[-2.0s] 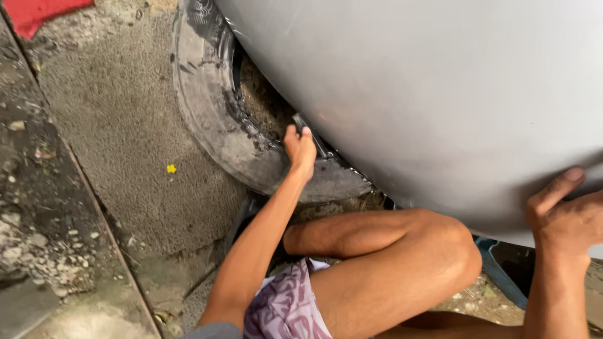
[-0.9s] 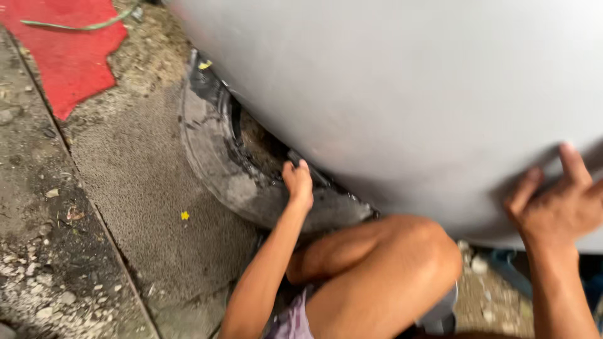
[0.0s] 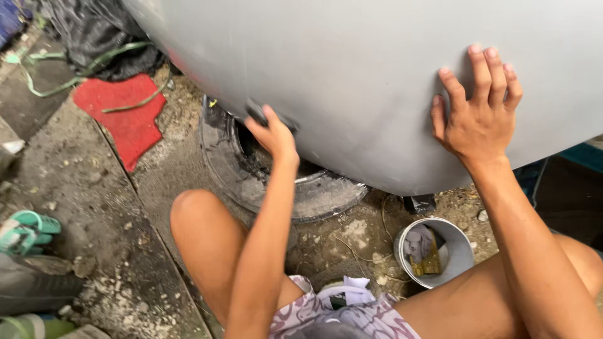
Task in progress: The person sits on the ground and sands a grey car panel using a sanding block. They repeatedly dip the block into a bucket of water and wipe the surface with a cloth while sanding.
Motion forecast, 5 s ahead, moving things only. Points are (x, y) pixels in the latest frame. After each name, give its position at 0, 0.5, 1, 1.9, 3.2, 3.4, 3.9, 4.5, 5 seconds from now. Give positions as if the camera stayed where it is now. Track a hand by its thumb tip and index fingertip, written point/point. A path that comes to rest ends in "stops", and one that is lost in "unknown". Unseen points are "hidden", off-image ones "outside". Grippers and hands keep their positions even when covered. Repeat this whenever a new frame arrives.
black sanding block wrapped in sandpaper: (264, 116) (282, 156) (287, 156) (296, 162) (355, 157) (394, 168) (418, 173) (425, 166) (376, 173)
left hand: (264, 102)/(256, 105) (285, 147)/(282, 147) (287, 150)/(284, 150) (288, 149)/(283, 148) (363, 166)/(346, 156) (379, 190)/(378, 168) (282, 140)/(273, 142) (291, 144)/(281, 146) (306, 150)/(299, 154)
right hand: (444, 101)/(446, 72) (341, 109)/(336, 86) (335, 108)/(328, 81) (338, 109)/(329, 80) (354, 171)/(366, 161) (391, 176)/(407, 168) (410, 180)/(437, 177) (417, 173)/(444, 171) (381, 180)/(385, 159)

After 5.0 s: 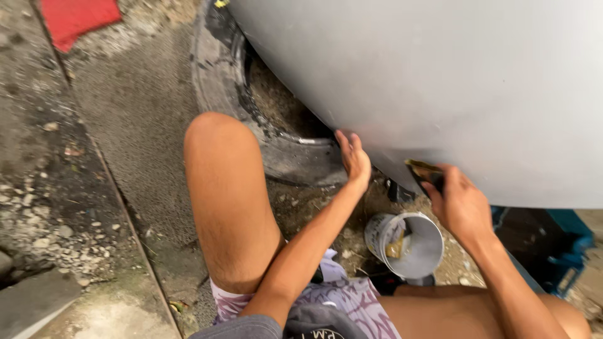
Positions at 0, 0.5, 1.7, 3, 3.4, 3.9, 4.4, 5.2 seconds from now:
black sanding block wrapped in sandpaper: (427, 177) hidden hidden (457, 129) (525, 131) (472, 183) outside (528, 155)
left hand: (352, 123)/(332, 121) (314, 106)/(312, 102) (319, 106)/(312, 105) (330, 109)/(309, 106) (335, 121)/(316, 115) (337, 121)/(318, 119) (453, 93)/(452, 48) (436, 89)/(485, 6)
right hand: (429, 186)/(443, 166) (371, 162)/(362, 145) (372, 159)/(363, 141) (472, 142)/(470, 136) (516, 157)/(522, 147) (506, 194)/(489, 173) outside (522, 162)/(528, 167)

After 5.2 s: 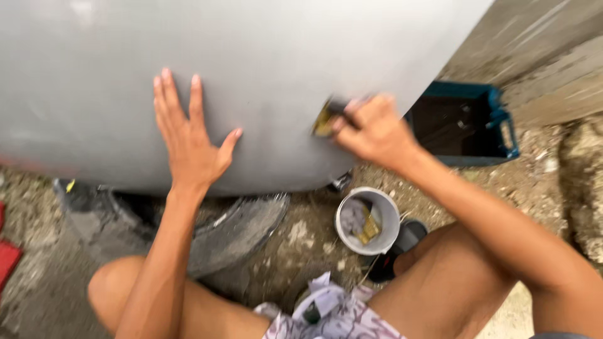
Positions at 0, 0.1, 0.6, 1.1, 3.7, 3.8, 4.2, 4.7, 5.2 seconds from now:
black sanding block wrapped in sandpaper: (334, 117) (355, 81) (395, 37) (471, 17) hidden hidden outside (304, 147) (324, 126)
left hand: (239, 129)/(193, 74) (237, 132)/(191, 77) (238, 134)/(189, 79) (238, 136)/(191, 79) (245, 131)/(170, 70) (244, 132)/(171, 70) (244, 132)/(166, 71) (242, 134)/(166, 71) (294, 155)/(289, 138)
right hand: (338, 123)/(342, 125) (369, 88)/(377, 83) (390, 68)/(404, 53) (449, 7)/(488, 0) unknown

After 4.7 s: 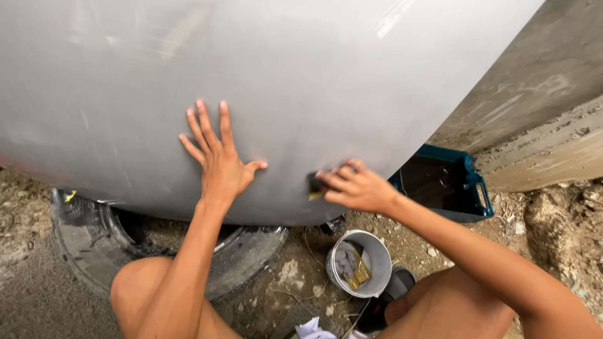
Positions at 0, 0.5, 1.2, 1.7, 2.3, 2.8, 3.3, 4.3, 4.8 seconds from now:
black sanding block wrapped in sandpaper: (319, 185) (343, 167) (365, 158) (361, 154) (361, 164) (373, 136) (361, 147) (379, 165) (378, 113)
left hand: (267, 166)/(219, 105) (314, 189)/(312, 173) (370, 181)/(365, 157) (353, 171)/(363, 156) (354, 179)/(360, 165) (365, 155)/(369, 140) (354, 150)/(371, 142) (375, 171)/(372, 166) (366, 141)/(367, 134)
right hand: (340, 186)/(333, 186) (343, 187)/(349, 174) (373, 158)/(382, 139) (415, 117)/(425, 117) (418, 126)/(420, 136) (365, 172)/(375, 156) unknown

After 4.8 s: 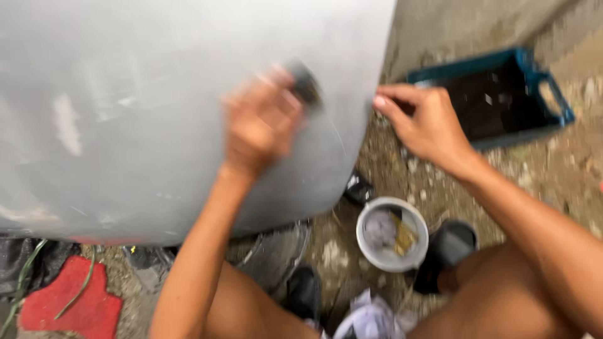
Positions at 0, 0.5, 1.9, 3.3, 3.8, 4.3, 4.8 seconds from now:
black sanding block wrapped in sandpaper: (301, 87) (329, 136) (322, 160) (328, 159) (333, 162) (316, 152) (318, 105)
white cloth with green print: (366, 318) (366, 318) (358, 329) outside (356, 335) (366, 331) (366, 331)
left hand: (304, 124)/(299, 117) (318, 155)/(312, 153) (312, 177)/(307, 174) (313, 179)/(312, 175) (320, 180)/(314, 183) (304, 157)/(297, 155) (323, 143)/(319, 140)
right hand: (376, 100)/(377, 89) (374, 104)/(377, 98) outside/(334, 330) outside (323, 331)/(327, 332) (345, 255)/(345, 254) (397, 144)/(395, 131)

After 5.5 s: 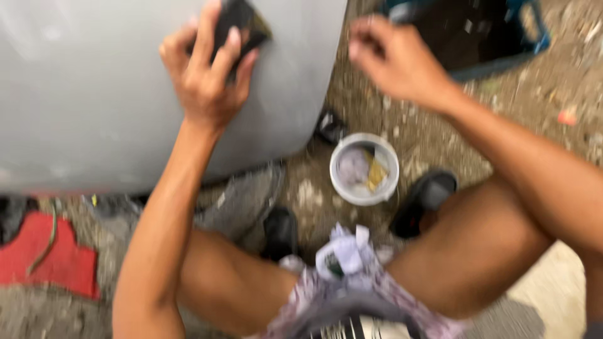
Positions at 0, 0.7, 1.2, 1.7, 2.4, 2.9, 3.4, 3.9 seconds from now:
black sanding block wrapped in sandpaper: (237, 28) (374, 167) (375, 156) (303, 109) (296, 121) (305, 144) (294, 150) (268, 161)
left hand: (267, 66)/(258, 56) (376, 169)/(374, 167) (378, 168)/(378, 166) (306, 124)/(301, 120) (302, 139)/(295, 137) (302, 157)/(301, 148) (289, 163)/(289, 155) (267, 170)/(270, 160)
right hand: (346, 44)/(345, 27) (325, 43)/(337, 28) (322, 42)/(325, 20) (325, 44)/(329, 34) (316, 55)/(330, 52) (329, 44)/(345, 44) (329, 41)/(341, 47) (325, 41)/(339, 45)

